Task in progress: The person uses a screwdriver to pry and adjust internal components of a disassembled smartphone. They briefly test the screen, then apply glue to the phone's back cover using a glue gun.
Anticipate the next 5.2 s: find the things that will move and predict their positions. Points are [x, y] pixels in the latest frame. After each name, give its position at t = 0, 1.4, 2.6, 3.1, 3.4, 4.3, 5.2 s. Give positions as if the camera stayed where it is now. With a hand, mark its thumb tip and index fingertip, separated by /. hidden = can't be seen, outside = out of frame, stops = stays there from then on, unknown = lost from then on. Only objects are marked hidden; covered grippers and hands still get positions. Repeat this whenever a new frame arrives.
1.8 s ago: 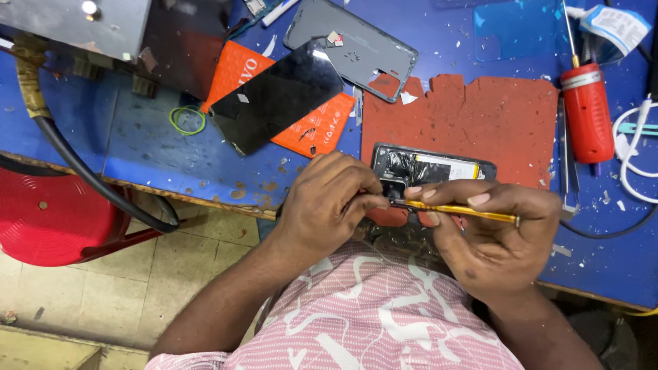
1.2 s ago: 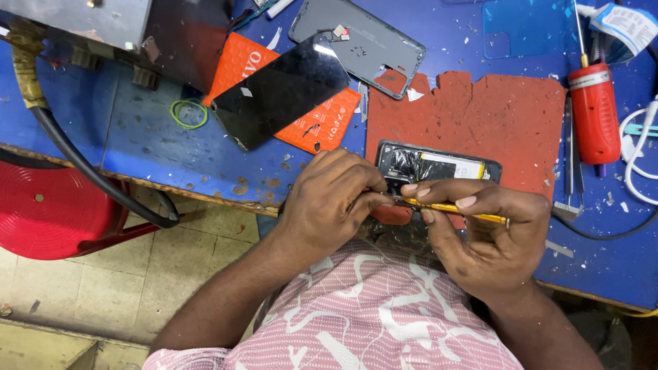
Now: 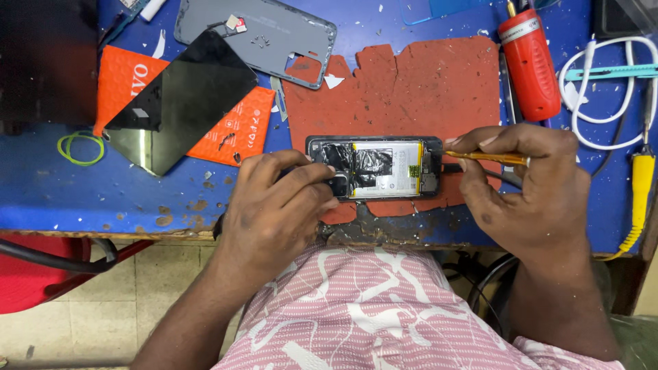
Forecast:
gold precision screwdriver: [483, 157] [472, 122] [481, 107] [427, 145] [423, 139] [413, 124] [450, 138]
smartphone with exposed battery: [374, 168] [346, 174] [350, 158] [343, 161] [336, 158] [337, 156] [362, 160]
left hand: [328, 204]/[326, 196] [297, 216]/[301, 201] [299, 199]/[303, 186] [295, 198]/[295, 186] [291, 193]/[289, 182] [313, 175]/[330, 164] [366, 177]/[349, 165]
right hand: [463, 154]/[505, 135] [458, 128]/[498, 91] [461, 113]/[506, 78] [425, 148]/[443, 130] [410, 149]/[415, 129] [393, 139]/[406, 109] [418, 145]/[450, 112]

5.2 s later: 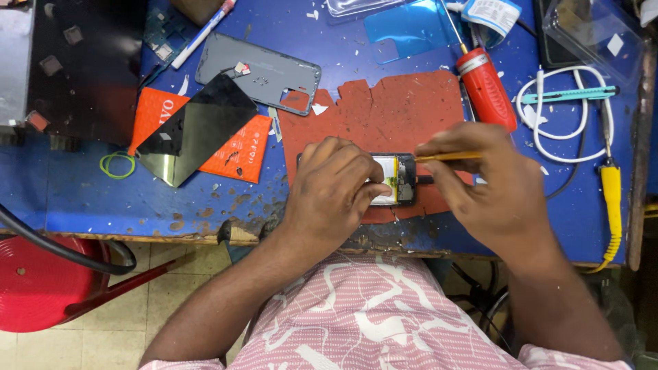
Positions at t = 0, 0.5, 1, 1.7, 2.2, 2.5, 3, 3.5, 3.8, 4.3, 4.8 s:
gold precision screwdriver: [452, 156] [455, 192] [447, 198] [455, 182] [449, 179] [457, 179] [454, 174] [494, 148] [445, 133] [454, 134] [454, 134]
smartphone with exposed battery: [382, 177] [389, 175] [392, 176] [365, 182] [366, 179] [365, 179] [364, 177] [362, 177] [365, 189] [356, 170] [383, 22]
left hand: [386, 191]/[373, 180] [394, 195]/[382, 185] [394, 196]/[386, 184] [349, 224]/[347, 159] [349, 219]/[344, 160] [348, 218]/[345, 161] [349, 218]/[344, 160] [350, 220]/[344, 160] [340, 245]/[345, 183] [331, 195]/[326, 164] outside
right hand: [428, 163]/[451, 135] [433, 201]/[477, 180] [425, 202]/[472, 187] [439, 180]/[461, 164] [433, 181]/[447, 163] [429, 174]/[447, 163] [428, 174]/[446, 156] [457, 142]/[474, 133] [416, 184]/[424, 158] [394, 186]/[389, 166] [403, 73]/[400, 54]

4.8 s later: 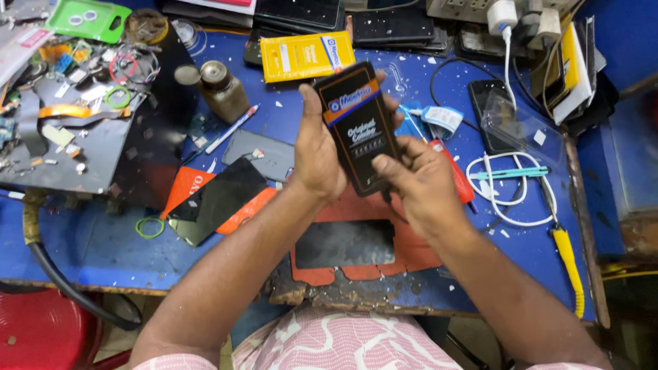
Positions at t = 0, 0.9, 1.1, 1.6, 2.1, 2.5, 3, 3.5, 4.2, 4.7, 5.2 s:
smartphone with exposed battery: [360, 129] [344, 151] [344, 151] [358, 169] [368, 181] [349, 155] stops
left hand: [296, 88]/[375, 77] [292, 105]/[371, 108] [293, 105]/[366, 110] [319, 124]/[379, 127] [332, 140]/[389, 147] [301, 112]/[372, 120] [298, 109]/[369, 116] [290, 106]/[362, 109] [289, 103]/[363, 108] [295, 106]/[365, 112] [297, 109]/[366, 113]
right hand: [377, 162]/[375, 148] [403, 158]/[408, 151] [385, 178]/[381, 162] [373, 185]/[378, 143] [358, 198]/[362, 151] [407, 164]/[408, 160] [388, 183]/[373, 173] [378, 197]/[360, 181] [386, 198]/[362, 184] [396, 184]/[379, 176] [371, 195]/[356, 178]

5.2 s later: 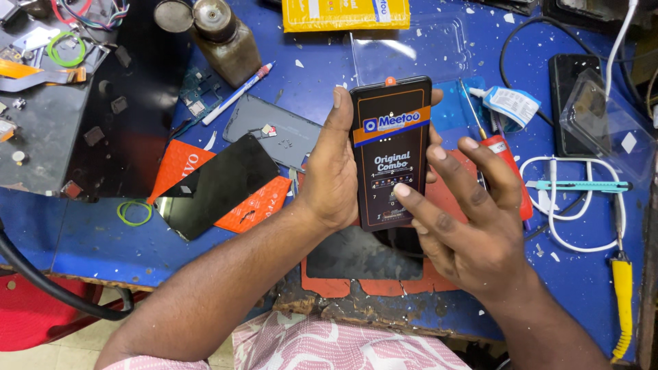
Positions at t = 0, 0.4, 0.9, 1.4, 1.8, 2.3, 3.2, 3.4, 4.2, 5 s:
smartphone with exposed battery: [392, 154] [390, 153] [390, 154] [411, 180] [402, 171] [400, 166] [394, 161] [393, 160] [392, 158] [391, 154]
left hand: [330, 88]/[426, 103] [328, 87]/[423, 100] [328, 87]/[426, 101] [367, 115]/[449, 135] [411, 138]/[426, 127] [404, 126]/[426, 123] [339, 96]/[420, 114] [340, 94]/[425, 104] [330, 92]/[419, 103] [328, 88]/[420, 96]
right hand: [412, 210]/[399, 191] [420, 207]/[407, 188] [434, 200]/[420, 184] [396, 223]/[398, 179] [438, 198]/[456, 159] [433, 196]/[444, 159] [415, 217]/[393, 198] [421, 214]/[398, 197] [418, 209]/[396, 195] [453, 209]/[429, 187]

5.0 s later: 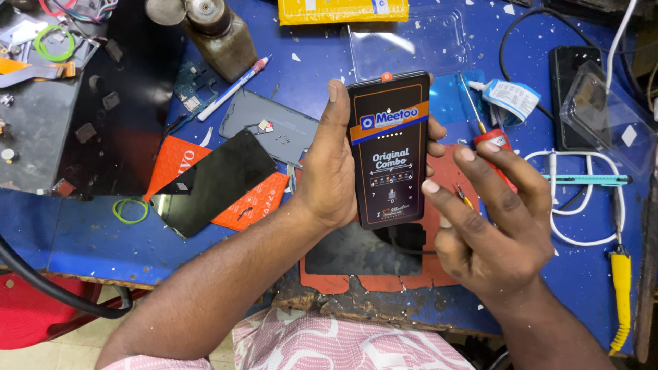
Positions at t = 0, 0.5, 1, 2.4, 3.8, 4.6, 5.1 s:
smartphone with exposed battery: [391, 151] [389, 148] [372, 131] [473, 101] [407, 129] stops
left hand: [325, 84]/[420, 91] [324, 80]/[417, 87] [292, 67]/[392, 76] [438, 194]/[452, 119] [350, 102]/[444, 116] [352, 92]/[447, 109] [355, 92]/[451, 106]
right hand: [454, 206]/[429, 184] [461, 188]/[444, 173] [418, 201]/[433, 161] [454, 186]/[476, 148] [425, 197]/[428, 157] [496, 168]/[471, 189] [468, 165]/[459, 173]

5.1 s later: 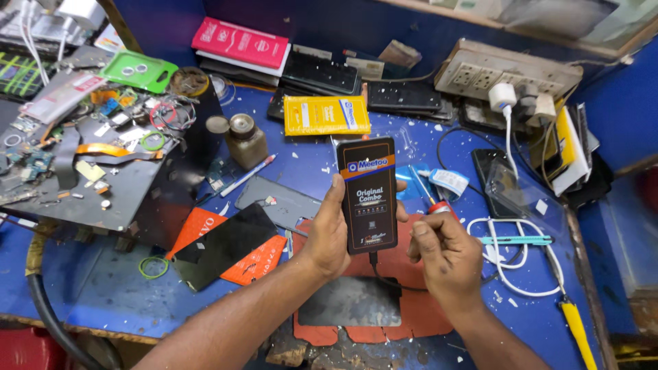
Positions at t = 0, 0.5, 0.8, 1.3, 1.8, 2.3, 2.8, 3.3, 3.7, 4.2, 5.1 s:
gold precision screwdriver: [441, 275] [441, 275] [441, 275] [441, 275] [441, 275] [441, 275] [441, 275] [441, 275] [441, 275] [443, 269] [310, 193]
smartphone with exposed battery: [369, 195] [364, 192] [383, 206] [382, 213] [384, 218] [409, 200] [421, 187] [347, 295] [346, 307] stops
left hand: [333, 173]/[398, 182] [324, 170]/[395, 176] [346, 185]/[412, 192] [378, 193]/[379, 183] [384, 199]/[381, 180] [373, 191]/[374, 173] [228, 200]/[254, 194] [209, 302]/[214, 290] [225, 296]/[227, 284] [250, 286]/[253, 276] [240, 271]/[249, 266]
right hand: [420, 227]/[416, 234] [412, 223]/[411, 217] [391, 238]/[388, 225] [388, 247]/[387, 231] [391, 248]/[387, 227] [413, 239]/[414, 221] [427, 224]/[437, 213] [380, 304]/[367, 291] [385, 337]/[377, 318] [443, 280]/[455, 282] [302, 198]/[307, 178]

